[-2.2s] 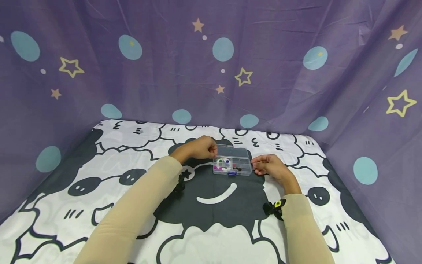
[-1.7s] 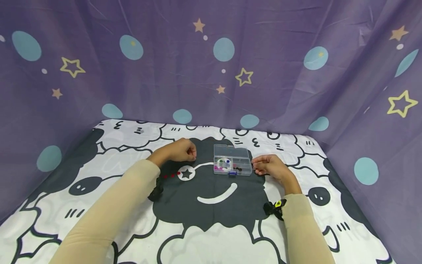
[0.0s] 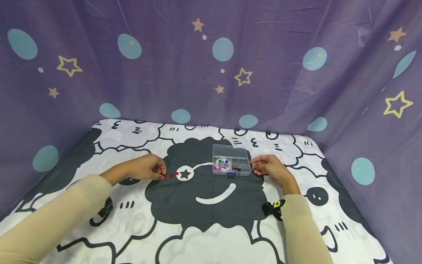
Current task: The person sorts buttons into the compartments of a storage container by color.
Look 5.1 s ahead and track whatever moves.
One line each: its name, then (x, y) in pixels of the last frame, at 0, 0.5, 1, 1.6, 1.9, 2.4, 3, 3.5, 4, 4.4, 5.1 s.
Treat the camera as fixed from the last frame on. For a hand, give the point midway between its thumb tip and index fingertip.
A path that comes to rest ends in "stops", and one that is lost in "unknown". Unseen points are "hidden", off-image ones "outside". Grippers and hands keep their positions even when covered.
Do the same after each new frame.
small red button: (164, 177) (163, 177) (164, 177) (165, 177) (169, 175) (180, 169) (193, 162) (203, 157) (215, 154) (222, 156) (233, 158)
left hand: (158, 178) (157, 178) (156, 178) (157, 177) (162, 175) (172, 171) (188, 163) (197, 157) (209, 156) (216, 157) (225, 159)

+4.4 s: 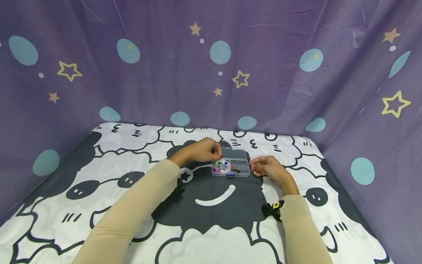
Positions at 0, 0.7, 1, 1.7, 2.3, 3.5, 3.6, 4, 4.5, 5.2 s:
small red button: (221, 158) (231, 160) (234, 160) hidden hidden hidden hidden hidden hidden hidden
left hand: (215, 158) (224, 161) (227, 162) (218, 159) (197, 162) (167, 174) (166, 175) stops

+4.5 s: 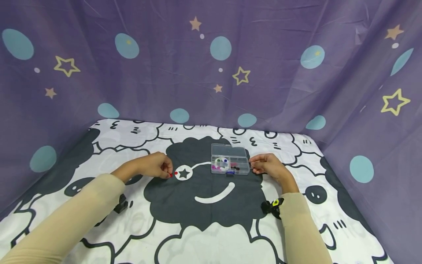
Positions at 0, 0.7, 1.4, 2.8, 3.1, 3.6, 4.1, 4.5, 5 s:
small red button: (170, 175) (173, 173) (180, 167) (204, 157) (209, 155) (219, 155) (230, 155) (235, 156) hidden
left hand: (164, 177) (164, 175) (173, 169) (198, 158) (203, 157) (213, 157) (223, 157) (228, 158) (227, 158)

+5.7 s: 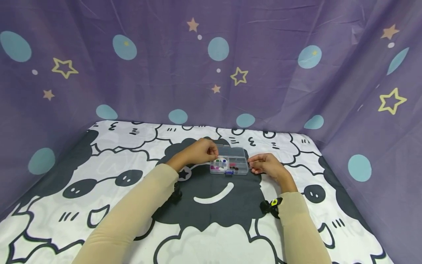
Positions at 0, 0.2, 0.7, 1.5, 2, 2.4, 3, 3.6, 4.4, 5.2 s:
small red button: (175, 173) (175, 173) (175, 173) (175, 173) (175, 174) (174, 174) (175, 171) (182, 167) (198, 161) (219, 162)
left hand: (212, 157) (207, 158) (185, 161) (169, 174) (169, 175) (167, 175) (168, 172) (175, 168) (191, 163) (212, 164)

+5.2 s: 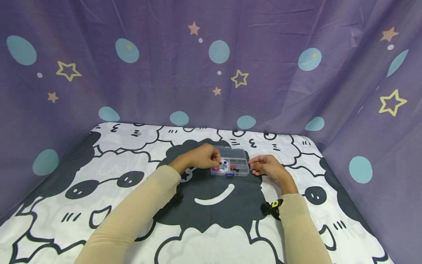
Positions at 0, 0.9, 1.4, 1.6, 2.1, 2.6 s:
small red button: (220, 163) (233, 162) (234, 161) hidden hidden hidden
left hand: (213, 165) (226, 162) (227, 162) (227, 162) (220, 160) (204, 159)

